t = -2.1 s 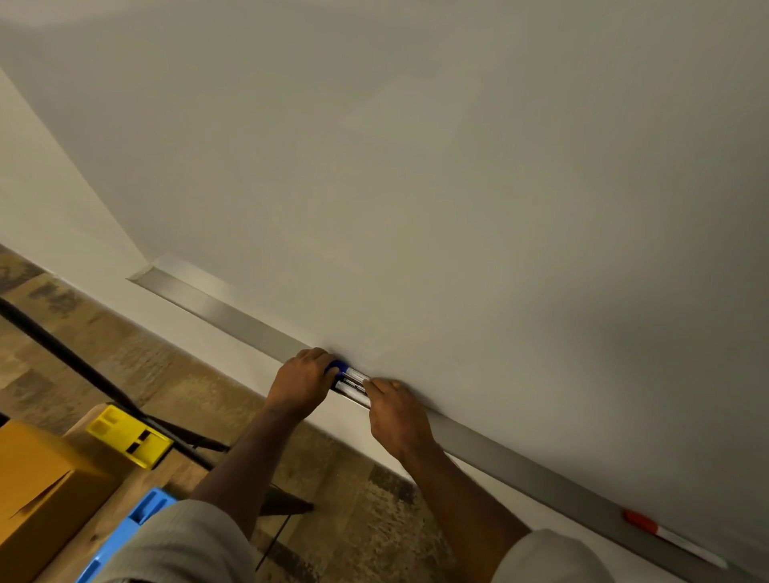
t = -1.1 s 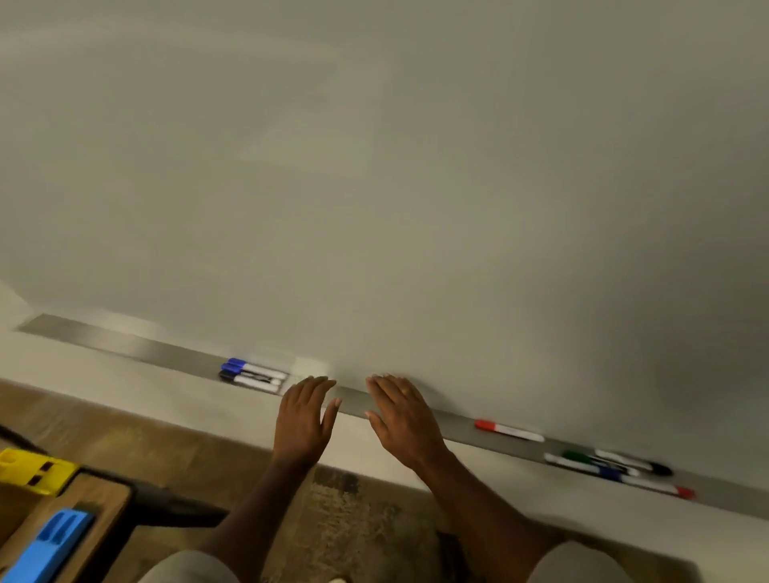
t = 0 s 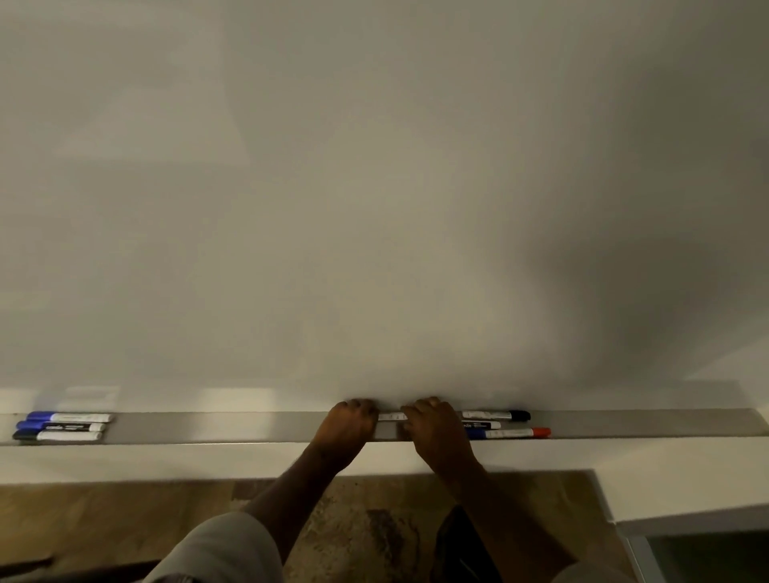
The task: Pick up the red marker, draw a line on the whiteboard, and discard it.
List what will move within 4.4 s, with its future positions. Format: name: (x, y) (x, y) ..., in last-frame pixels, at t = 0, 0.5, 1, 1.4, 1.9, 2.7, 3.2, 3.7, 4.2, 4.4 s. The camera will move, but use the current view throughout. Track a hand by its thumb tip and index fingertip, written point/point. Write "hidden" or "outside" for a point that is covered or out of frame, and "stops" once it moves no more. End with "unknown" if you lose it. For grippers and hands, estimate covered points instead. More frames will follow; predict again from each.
red marker with white barrel: (383, 416) (383, 422) (382, 356) (409, 304) (373, 298) (555, 283) (591, 169) hidden hidden hidden
red marker cap: hidden hidden (339, 351) (330, 306) (287, 282) (61, 149) (70, 46) hidden hidden hidden
left hand: (358, 440)/(362, 430) (355, 441)/(361, 435) (361, 365)/(356, 348) (351, 315)/(350, 285) (284, 270)/(333, 255) (15, 112)/(80, 128) outside/(150, 15) unknown
right hand: (410, 434)/(410, 420) (403, 449)/(401, 434) (440, 365)/(430, 359) (448, 296)/(413, 267) (400, 295)/(376, 267) (606, 285)/(583, 263) (676, 138)/(647, 95) unknown

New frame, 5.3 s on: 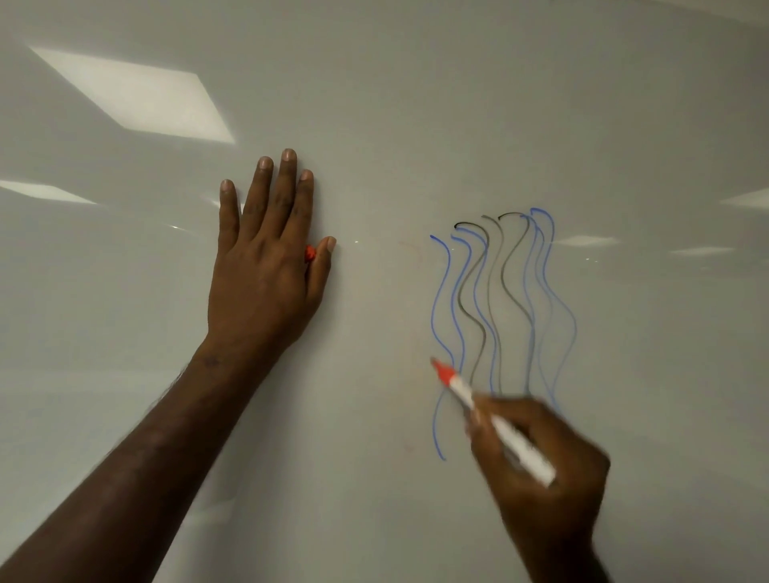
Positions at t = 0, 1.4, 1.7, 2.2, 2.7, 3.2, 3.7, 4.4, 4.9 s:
red marker with white barrel: (494, 421) (420, 295) (437, 399) (457, 517) outside outside outside outside outside
red marker cap: (310, 254) (307, 255) (308, 255) (306, 256) outside outside outside outside outside
left hand: (324, 234)/(299, 168) (321, 234)/(297, 169) (323, 234)/(300, 170) (327, 237)/(302, 177) outside/(331, 526) outside outside outside outside
right hand: (474, 412)/(468, 407) (419, 288)/(423, 273) (433, 391)/(433, 382) (439, 511)/(447, 491) outside outside outside outside outside

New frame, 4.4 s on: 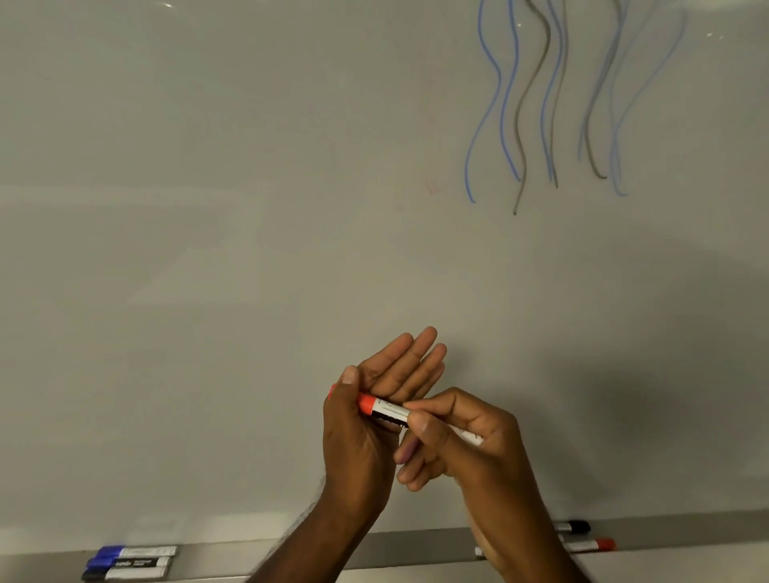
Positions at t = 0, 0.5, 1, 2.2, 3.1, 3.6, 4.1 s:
red marker with white barrel: (406, 417) (536, 478) outside outside hidden hidden hidden
red marker cap: (364, 403) (497, 462) outside outside hidden hidden hidden
left hand: (356, 359)/(420, 339) (528, 483)/(528, 466) outside outside outside outside outside/(537, 539)
right hand: (418, 412)/(399, 409) (547, 481)/(542, 465) outside outside outside outside (562, 569)/(564, 534)

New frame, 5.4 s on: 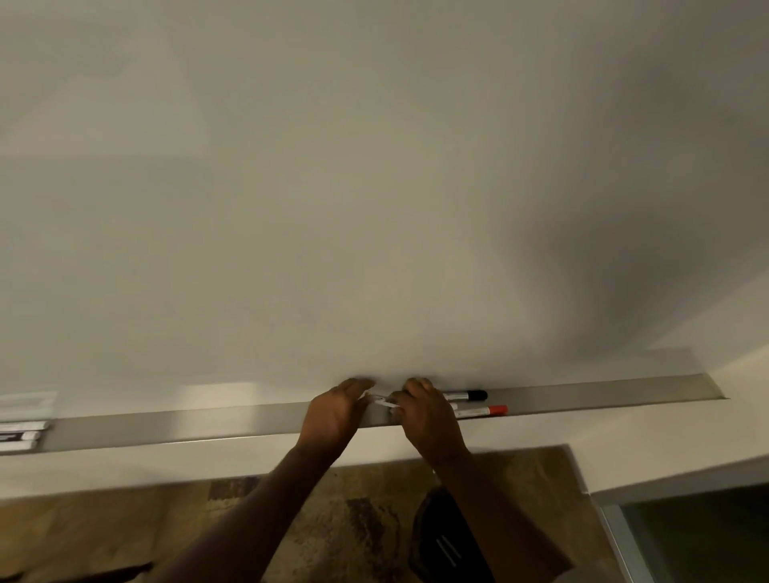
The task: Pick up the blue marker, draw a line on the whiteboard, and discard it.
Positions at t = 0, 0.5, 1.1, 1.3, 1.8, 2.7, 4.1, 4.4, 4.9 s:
blue marker with silver-white barrel: (384, 403) (358, 336) (175, 300) (149, 291) (62, 268) (336, 142) hidden hidden outside
blue marker cap: hidden (318, 327) (137, 288) (110, 276) (35, 249) outside hidden hidden hidden
left hand: (370, 393)/(372, 386) (286, 326)/(309, 315) (33, 264)/(127, 249) outside/(70, 244) outside outside unknown
right hand: (396, 407)/(394, 400) (360, 341)/(363, 327) (192, 286)/(190, 275) (176, 283)/(165, 265) (108, 265)/(57, 241) (351, 148)/(301, 48) unknown

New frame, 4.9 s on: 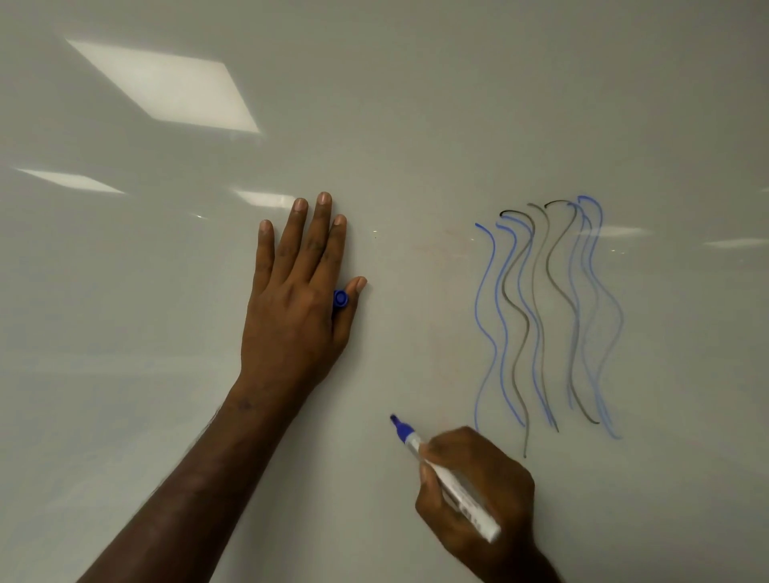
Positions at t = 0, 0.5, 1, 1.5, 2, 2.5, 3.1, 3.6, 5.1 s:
blue marker with silver-white barrel: (446, 477) (435, 273) (453, 418) (492, 278) (494, 421) (555, 501) (528, 565) outside outside
blue marker cap: (340, 298) (339, 300) (340, 299) (338, 298) (339, 301) (336, 314) (331, 580) outside outside
left hand: (355, 270)/(331, 212) (356, 271)/(330, 210) (356, 271)/(333, 211) (355, 271)/(331, 210) (356, 275)/(332, 214) (353, 289)/(336, 228) (311, 531)/(367, 466) (345, 519)/(405, 466) outside
right hand: (426, 453)/(430, 455) (420, 256)/(427, 250) (440, 397)/(445, 394) (475, 269)/(486, 259) (477, 410)/(483, 406) (529, 492)/(535, 474) (544, 554)/(505, 558) (479, 573)/(452, 567) outside

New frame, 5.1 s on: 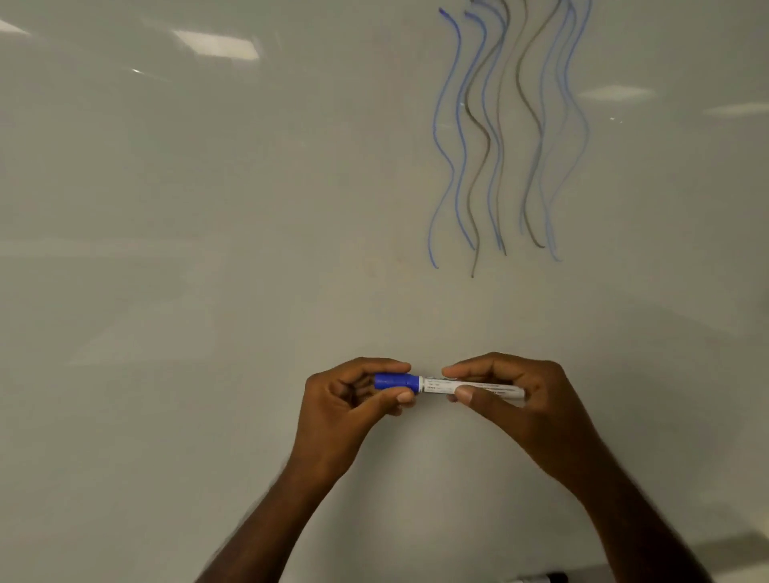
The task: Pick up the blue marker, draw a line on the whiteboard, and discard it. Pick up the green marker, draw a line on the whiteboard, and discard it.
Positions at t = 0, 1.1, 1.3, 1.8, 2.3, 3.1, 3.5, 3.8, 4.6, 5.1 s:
blue marker with silver-white barrel: (449, 387) outside outside outside outside hidden hidden hidden hidden hidden
blue marker cap: (395, 382) outside outside outside outside hidden hidden hidden hidden hidden
left hand: (415, 391)/(405, 367) outside outside outside outside outside outside outside outside outside/(504, 579)
right hand: (458, 389)/(448, 374) outside outside outside outside outside outside outside outside outside

